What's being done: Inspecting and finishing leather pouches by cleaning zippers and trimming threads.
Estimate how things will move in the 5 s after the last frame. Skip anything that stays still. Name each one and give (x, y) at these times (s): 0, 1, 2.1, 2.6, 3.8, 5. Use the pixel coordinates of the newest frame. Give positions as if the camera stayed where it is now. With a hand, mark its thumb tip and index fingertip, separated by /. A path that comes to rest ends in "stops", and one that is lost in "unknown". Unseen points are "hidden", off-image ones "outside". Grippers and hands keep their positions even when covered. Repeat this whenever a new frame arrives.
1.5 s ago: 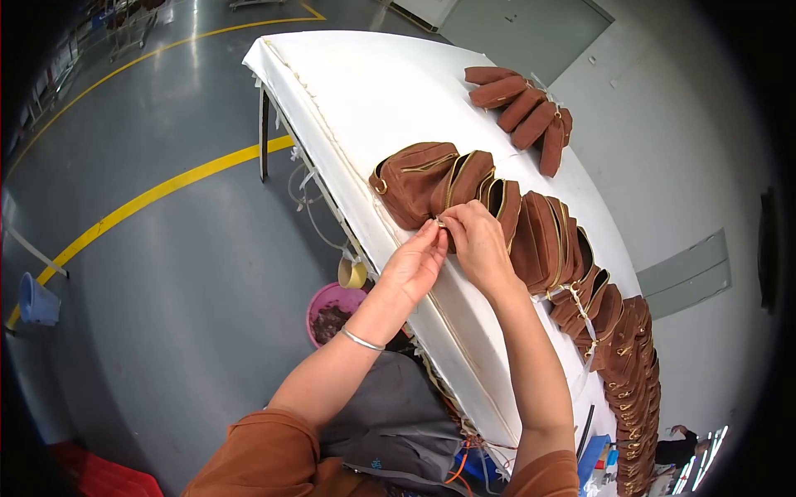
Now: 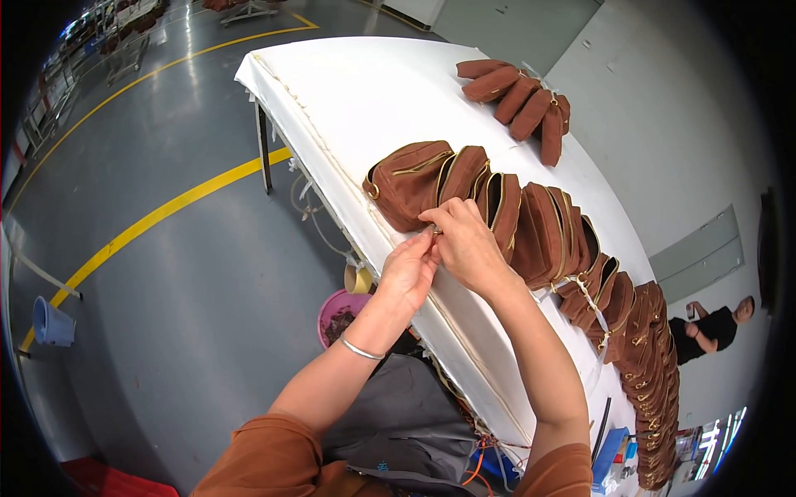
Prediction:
translucent plastic tie strip: (567, 282) (548, 283) (544, 282) (549, 282) (544, 280) (534, 275)
left hand: (426, 229)/(430, 228) (418, 232)/(411, 223) (368, 179)/(372, 181) (369, 164)/(373, 173) (423, 223)/(418, 207) (398, 208)/(404, 214)
right hand: (446, 237)/(430, 219) (429, 244)/(420, 230) (426, 218)/(428, 211) (432, 213)/(433, 213) (436, 216)/(440, 210) (439, 239)/(443, 213)

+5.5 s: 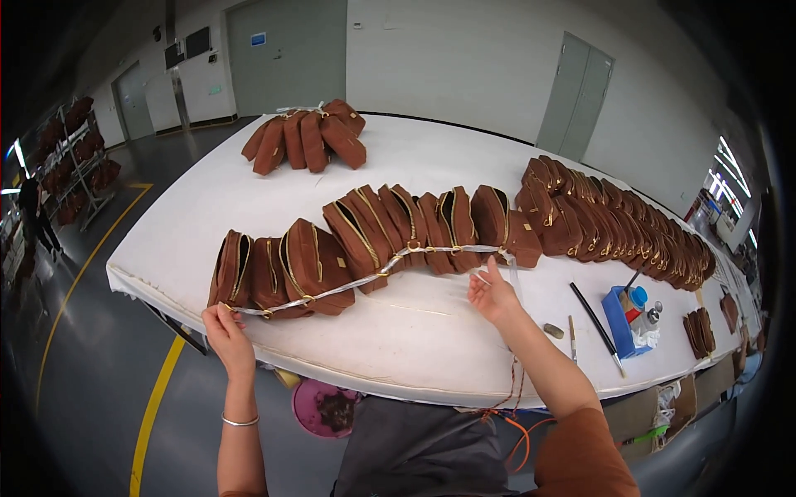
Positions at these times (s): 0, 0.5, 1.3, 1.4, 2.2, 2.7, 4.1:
bunch of brown zippered pouches: (373, 239) (399, 230) (366, 252) (364, 252) (362, 247) (376, 246) (364, 248)
translucent plastic tie strip: (373, 276) (385, 242) (358, 221) (356, 219) (391, 221) (414, 218) (389, 197)
left hand: (219, 304)/(227, 311) (175, 162)/(179, 176) (238, 3)/(232, 22) (243, 7)/(236, 25) (339, 107)/(350, 121) (393, 157)/(384, 160) (363, 161)/(356, 161)
right hand: (485, 257)/(471, 272) (549, 211)/(534, 218) (442, 126)/(434, 149) (433, 123)/(423, 146) (350, 138)/(353, 131) (356, 121)/(376, 131) (384, 148)/(396, 158)

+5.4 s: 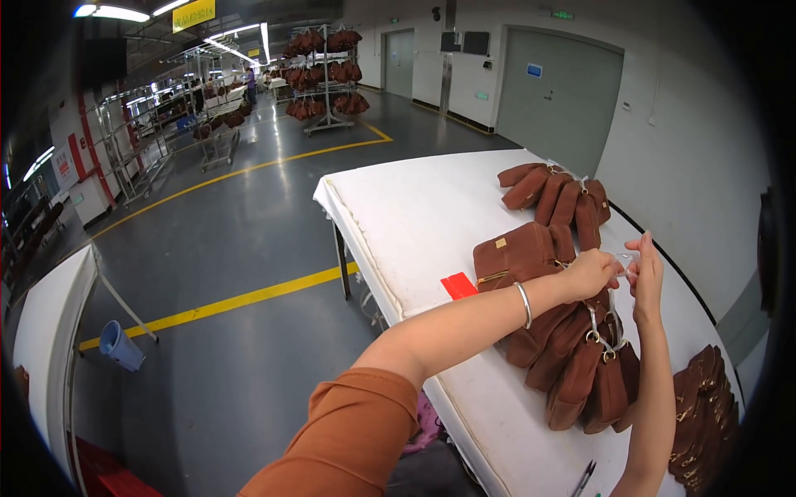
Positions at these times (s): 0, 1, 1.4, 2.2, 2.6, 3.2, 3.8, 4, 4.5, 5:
bunch of brown zippered pouches: (562, 335) (565, 336) (564, 338) (559, 332) (564, 329) (582, 326) (652, 275) (634, 261) (649, 267) (649, 267)
translucent plastic tie strip: (606, 317) (603, 321) (601, 326) (589, 306) (581, 305) (622, 297) (664, 239) (664, 241) (661, 236) (657, 231)
left hand: (616, 263)/(616, 277) (606, 282)/(612, 273) (597, 278)/(597, 272) (586, 317)/(580, 313) (544, 344)/(556, 310) (515, 355)/(508, 284) (637, 336)/(638, 280) (622, 316)/(625, 273) (605, 323)/(603, 302) unknown
right hand: (648, 235)/(630, 248) (611, 272)/(604, 279) (605, 279)/(600, 282) (597, 277)/(595, 279) (594, 279)/(593, 283) (647, 245)/(651, 246) (677, 185)/(678, 185) (631, 217)/(635, 219) (629, 305)/(633, 292) (562, 490)/(575, 478)

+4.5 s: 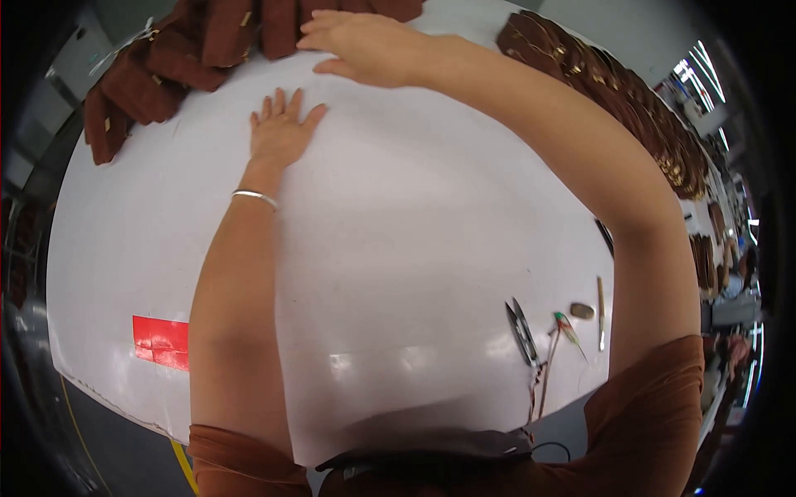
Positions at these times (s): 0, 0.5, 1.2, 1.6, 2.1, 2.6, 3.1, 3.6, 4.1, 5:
clear plastic film scraps: hidden (593, 369) (589, 377) (586, 357) (596, 355) (581, 347) (583, 357) (580, 365) (594, 358) (590, 369)
right hand: (315, 70)/(307, 47) (506, 359)/(505, 337) (589, 374)/(598, 361) (585, 362)/(588, 355) (604, 364)/(605, 354) (585, 354)/(588, 346) (592, 355)/(593, 349) (588, 360)/(588, 354) (597, 360)/(600, 355) (595, 366)/(596, 364)

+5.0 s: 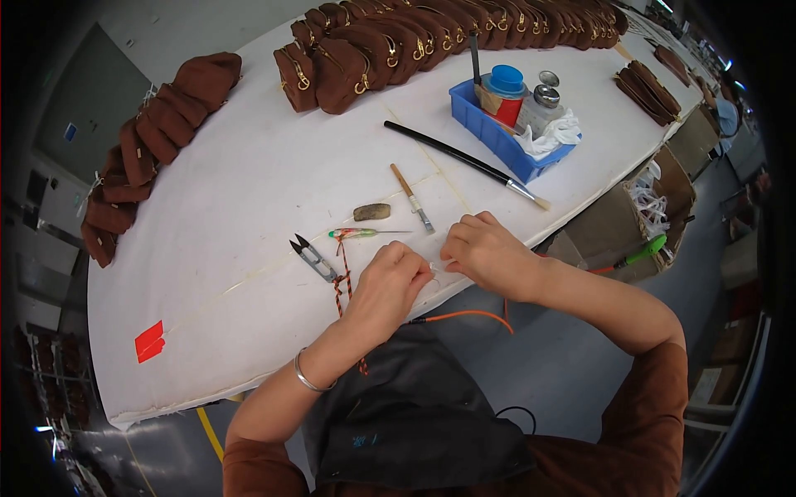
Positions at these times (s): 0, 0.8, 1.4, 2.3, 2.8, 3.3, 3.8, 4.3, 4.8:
clear plastic film scraps: (437, 271) (446, 241) (458, 243) (453, 267) (466, 257) (390, 250) (358, 322) (255, 388) (256, 400)
left hand: (426, 278)/(421, 269) (431, 238)/(427, 227) (445, 242)/(438, 237) (437, 269)/(431, 265) (458, 258)/(455, 249) (384, 249)/(380, 252) (354, 319)/(350, 317) (251, 388)/(256, 392) (251, 406)/(256, 410)
right hand: (456, 266)/(455, 263) (466, 236)/(466, 227) (477, 252)/(471, 235) (477, 269)/(479, 261) (513, 242)/(519, 237) (485, 247)/(491, 243) (434, 269)/(434, 258) (440, 272)/(443, 269) (439, 265)/(444, 264)

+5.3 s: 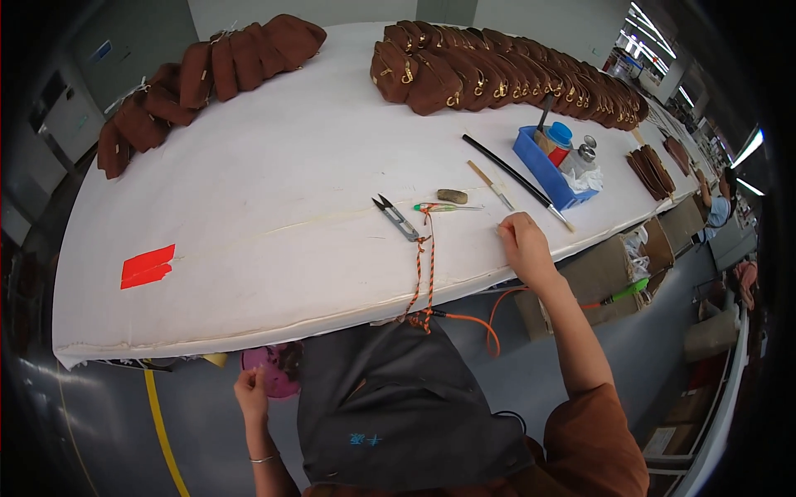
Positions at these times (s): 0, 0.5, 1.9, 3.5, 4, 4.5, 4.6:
left hand: (261, 369)/(262, 375) (259, 375)/(256, 379) (268, 370)/(268, 370) (308, 357)/(303, 357) (287, 377)/(284, 384) (274, 361)/(273, 367) (294, 354)/(295, 356)
right hand: (503, 230)/(507, 226) (280, 393)/(283, 391) (272, 362)/(272, 360) (297, 377)/(295, 366) (373, 332)/(374, 321) (376, 327)/(387, 306) (378, 326)/(391, 304)

